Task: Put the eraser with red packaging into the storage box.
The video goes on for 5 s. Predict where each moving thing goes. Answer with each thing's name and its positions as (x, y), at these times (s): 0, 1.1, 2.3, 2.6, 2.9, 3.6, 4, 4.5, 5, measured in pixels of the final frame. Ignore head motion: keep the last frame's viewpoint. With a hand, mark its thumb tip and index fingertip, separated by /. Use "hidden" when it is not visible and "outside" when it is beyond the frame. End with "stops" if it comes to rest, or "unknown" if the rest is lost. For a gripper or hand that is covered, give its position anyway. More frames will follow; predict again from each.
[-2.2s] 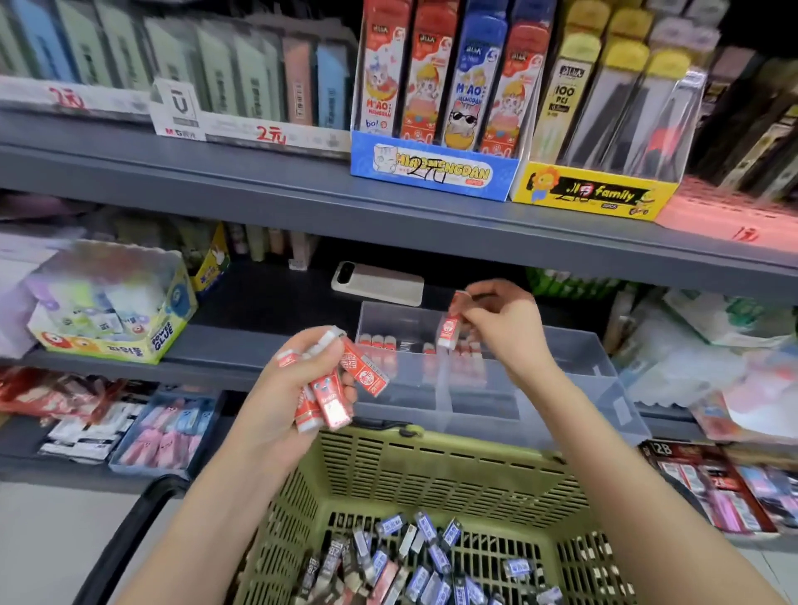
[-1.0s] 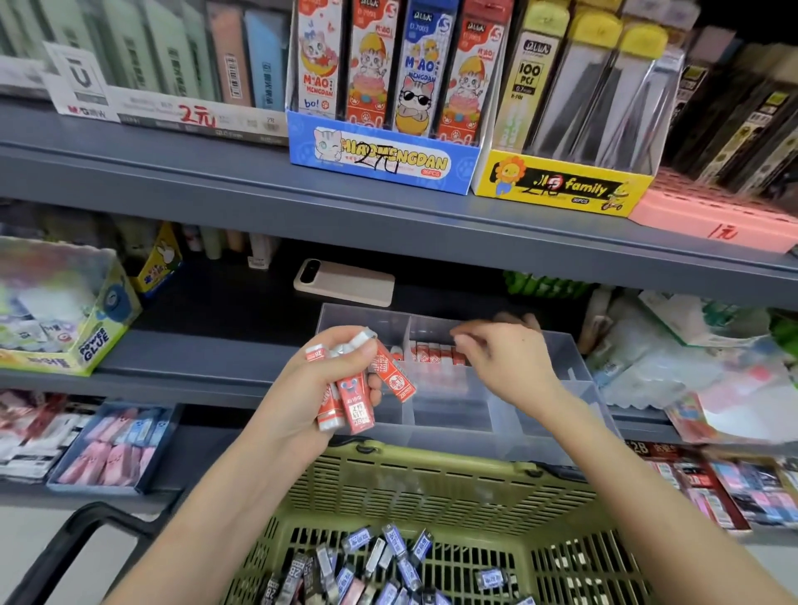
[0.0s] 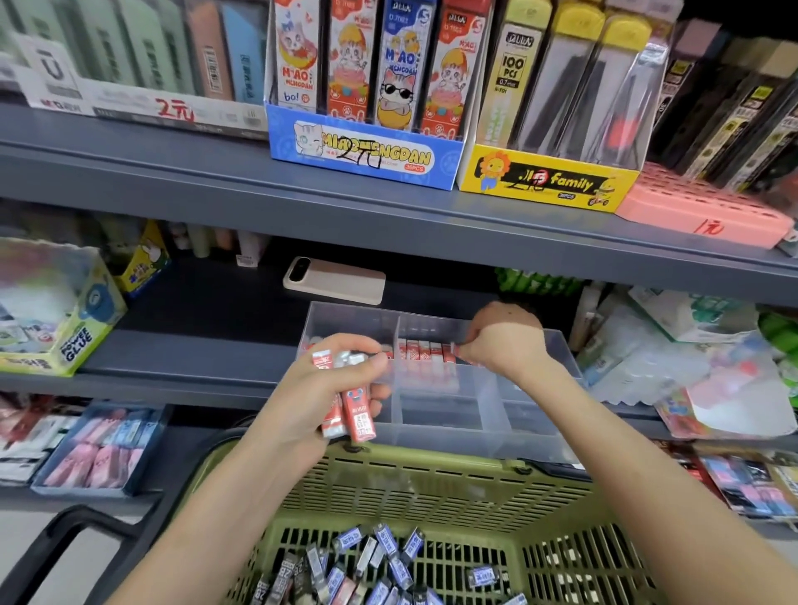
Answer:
bunch of red erasers: (347, 402) (317, 395) (229, 391) (245, 394) (272, 393) (310, 394) (305, 391) (284, 410) (337, 369)
red eraser with cartoon face: hidden (343, 387) (356, 348) hidden hidden hidden hidden hidden hidden
red-sleeved eraser: hidden hidden (258, 379) (277, 375) (322, 364) (405, 348) hidden hidden hidden
red-sleeved eraser: hidden hidden hidden hidden hidden hidden hidden (355, 365) (400, 391)
left hand: (387, 366)/(385, 353) (349, 336)/(351, 340) (241, 329)/(249, 329) (263, 334)/(266, 331) (296, 336)/(304, 330) (336, 345)/(340, 344) (325, 339)/(332, 329) (306, 351)/(326, 326) (394, 358)/(396, 360)
right hand: (460, 339)/(476, 341) (329, 414)/(359, 410) (350, 340)/(378, 352) (271, 378)/(295, 383) (332, 389)/(329, 380) (404, 353)/(420, 359) (392, 325)/(395, 343) (352, 384)/(348, 393) (390, 390)/(388, 382)

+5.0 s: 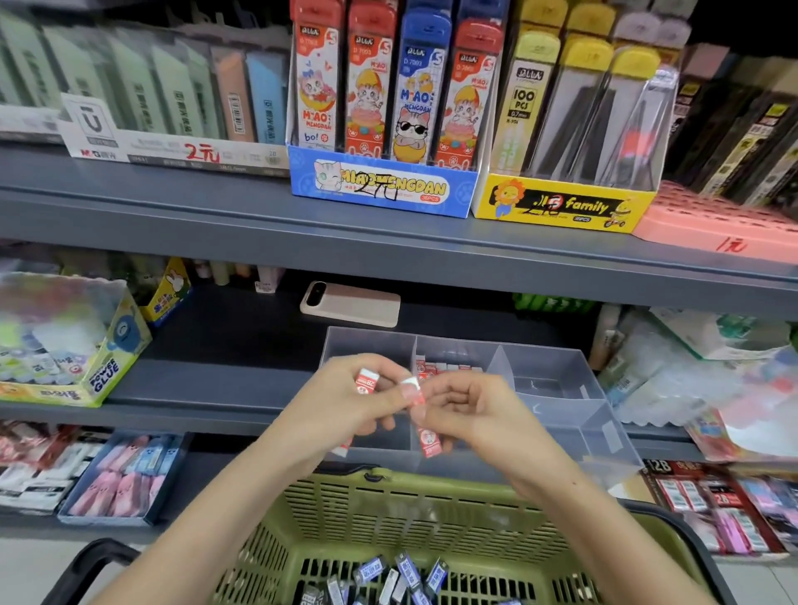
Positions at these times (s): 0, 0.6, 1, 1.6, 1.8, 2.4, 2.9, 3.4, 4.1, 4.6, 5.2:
bunch of red erasers: (358, 397) (349, 391) (345, 391) (295, 386) (306, 340) (275, 341) (288, 358) (279, 358) (371, 361) (445, 367) (445, 368)
red-sleeved eraser: (421, 418) (424, 371) (433, 370) hidden hidden hidden hidden hidden hidden hidden hidden
red eraser with cartoon face: hidden (369, 386) (368, 385) (428, 350) (411, 359) (394, 376) (397, 374) (401, 372) stops
left hand: (414, 384)/(416, 386) (378, 341)/(386, 341) (373, 338)/(384, 337) (326, 334)/(339, 335) (348, 332)/(347, 340) (311, 333)/(317, 331) (324, 353)/(327, 347) (314, 352)/(318, 349) (351, 352)/(363, 369) (366, 415)/(364, 372) (368, 418)/(364, 373)
right hand: (411, 417)/(409, 409) (429, 362)/(437, 367) (451, 368)/(434, 369) (427, 365)/(429, 370) (405, 354)/(423, 365) (378, 359)/(395, 352) (365, 356)/(393, 353) (383, 347)/(392, 359) (366, 365)/(371, 362) (434, 361)/(456, 353) (451, 363)/(452, 359)

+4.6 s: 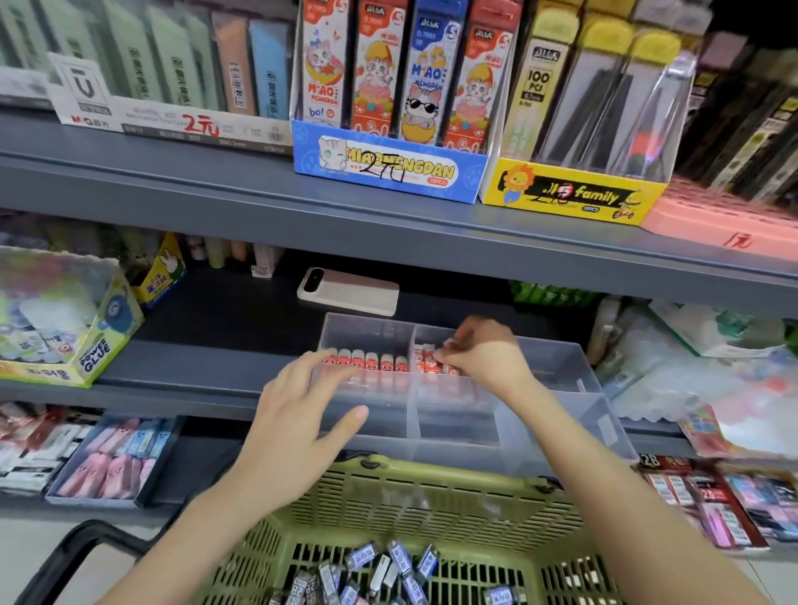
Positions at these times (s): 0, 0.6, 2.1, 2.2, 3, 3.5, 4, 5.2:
left hand: (363, 403)/(361, 360) (364, 406)/(361, 361) (268, 536)/(271, 532) (270, 537)/(273, 534) (251, 579)/(270, 558) (228, 596)/(258, 565) (246, 599)/(257, 571) (291, 570)/(325, 546)
right hand: (432, 352)/(454, 344) (449, 353)/(450, 350) outside outside outside outside outside outside

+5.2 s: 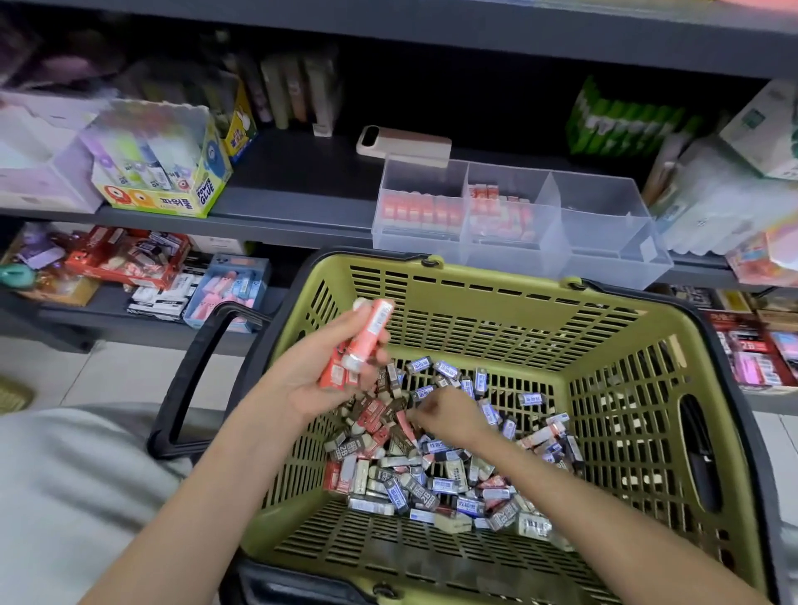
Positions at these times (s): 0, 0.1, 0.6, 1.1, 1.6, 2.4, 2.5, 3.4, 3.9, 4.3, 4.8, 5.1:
handful of red erasers: (355, 346) (343, 341) (319, 342) (350, 356) (364, 362) (317, 325) (315, 325) (386, 314) (373, 236) (337, 202) (318, 210) (323, 216)
red eraser with white tip: hidden hidden hidden hidden hidden hidden hidden (426, 269) (420, 196) (415, 171) (398, 181) (390, 198)
red eraser with white tip: hidden hidden hidden hidden hidden hidden hidden hidden (396, 214) (350, 164) (332, 177) (339, 183)
left hand: (376, 313)/(398, 310) (360, 303)/(385, 304) (345, 319)/(357, 306) (391, 347)/(381, 341) (397, 333)/(396, 334) (324, 306)/(341, 290) (322, 303)/(339, 290) (417, 292)/(428, 279) (392, 222)/(402, 217) (338, 172)/(365, 170) (316, 183)/(341, 179) (323, 188)/(348, 183)
right hand: (407, 410)/(420, 429) (390, 421)/(414, 437) (379, 449)/(368, 430) (399, 370)/(395, 383) (399, 320)/(379, 316) (358, 415)/(391, 419) (354, 419)/(390, 416) (432, 276)/(412, 256) (404, 198)/(415, 192) (421, 177)/(405, 164) (393, 170)/(414, 181) (394, 198)/(411, 208)

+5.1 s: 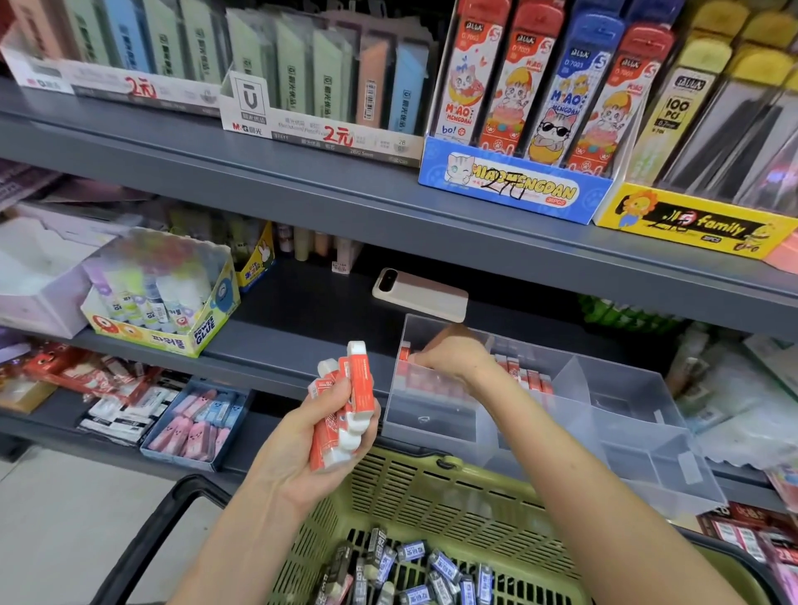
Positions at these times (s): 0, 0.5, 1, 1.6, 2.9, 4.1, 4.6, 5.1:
red eraser with white tip: (359, 379) (365, 382) (372, 383) (375, 379) (420, 357) stops
red eraser with cartoon face: hidden hidden hidden hidden (365, 390) (444, 355) (433, 358) (433, 358)
left hand: (344, 414)/(365, 360) (354, 420)/(369, 364) (363, 426)/(372, 365) (372, 398)/(372, 362) (366, 388)/(377, 378) (366, 384)/(375, 381) (367, 387)/(375, 384) (367, 377)/(384, 385)
right hand: (409, 357)/(424, 369) (399, 355)/(399, 338) (404, 356)/(412, 343) (412, 329)/(413, 327) (415, 358)/(431, 357) (439, 338)/(459, 347) (439, 362)/(446, 365) (382, 369)/(376, 368)

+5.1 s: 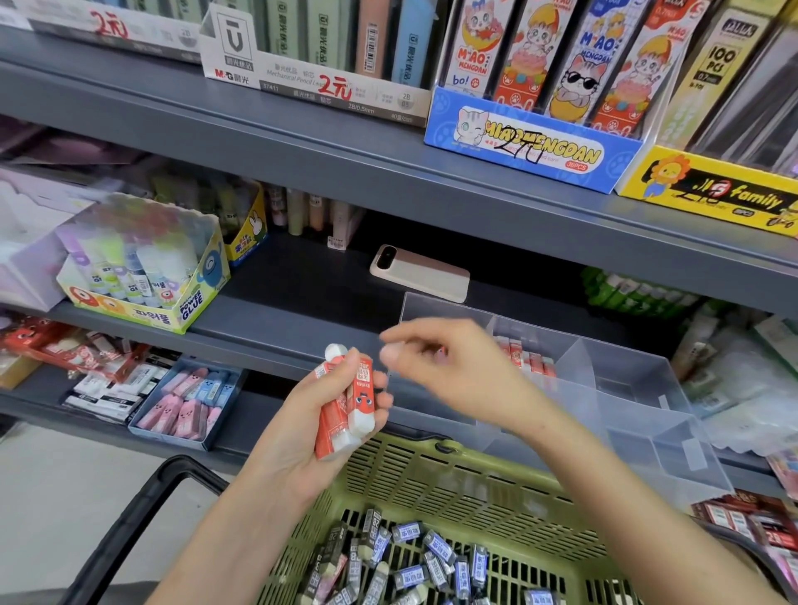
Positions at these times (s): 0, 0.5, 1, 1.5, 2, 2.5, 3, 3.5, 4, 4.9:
handful of red erasers: (335, 408) (327, 398) (332, 399) (332, 399) (334, 398) (338, 401) (356, 346) (380, 346) (365, 337) (448, 376)
red eraser with cartoon face: (362, 397) (451, 336) (447, 343) (448, 342) (447, 339) (445, 343) (445, 343) (445, 343) hidden hidden
red eraser with white tip: hidden hidden hidden hidden hidden hidden (478, 330) (460, 345) hidden hidden
red-sleeved eraser: hidden hidden hidden hidden hidden hidden hidden hidden (377, 326) (537, 361)
left hand: (364, 357)/(382, 366) (344, 346)/(352, 357) (351, 352)/(354, 360) (352, 353)/(356, 360) (358, 355)/(357, 360) (355, 352)/(373, 366) (404, 341)/(389, 341) (400, 359)/(424, 334) (371, 264)/(396, 301) (461, 316)/(474, 329)
right hand: (380, 349)/(373, 347) (455, 327)/(457, 307) (444, 318)/(468, 327) (435, 322)/(454, 338) (442, 327)/(450, 331) (455, 317)/(458, 315) (488, 312)/(490, 302) (455, 327)/(454, 323) (411, 331)/(415, 335) (529, 339)/(547, 337)

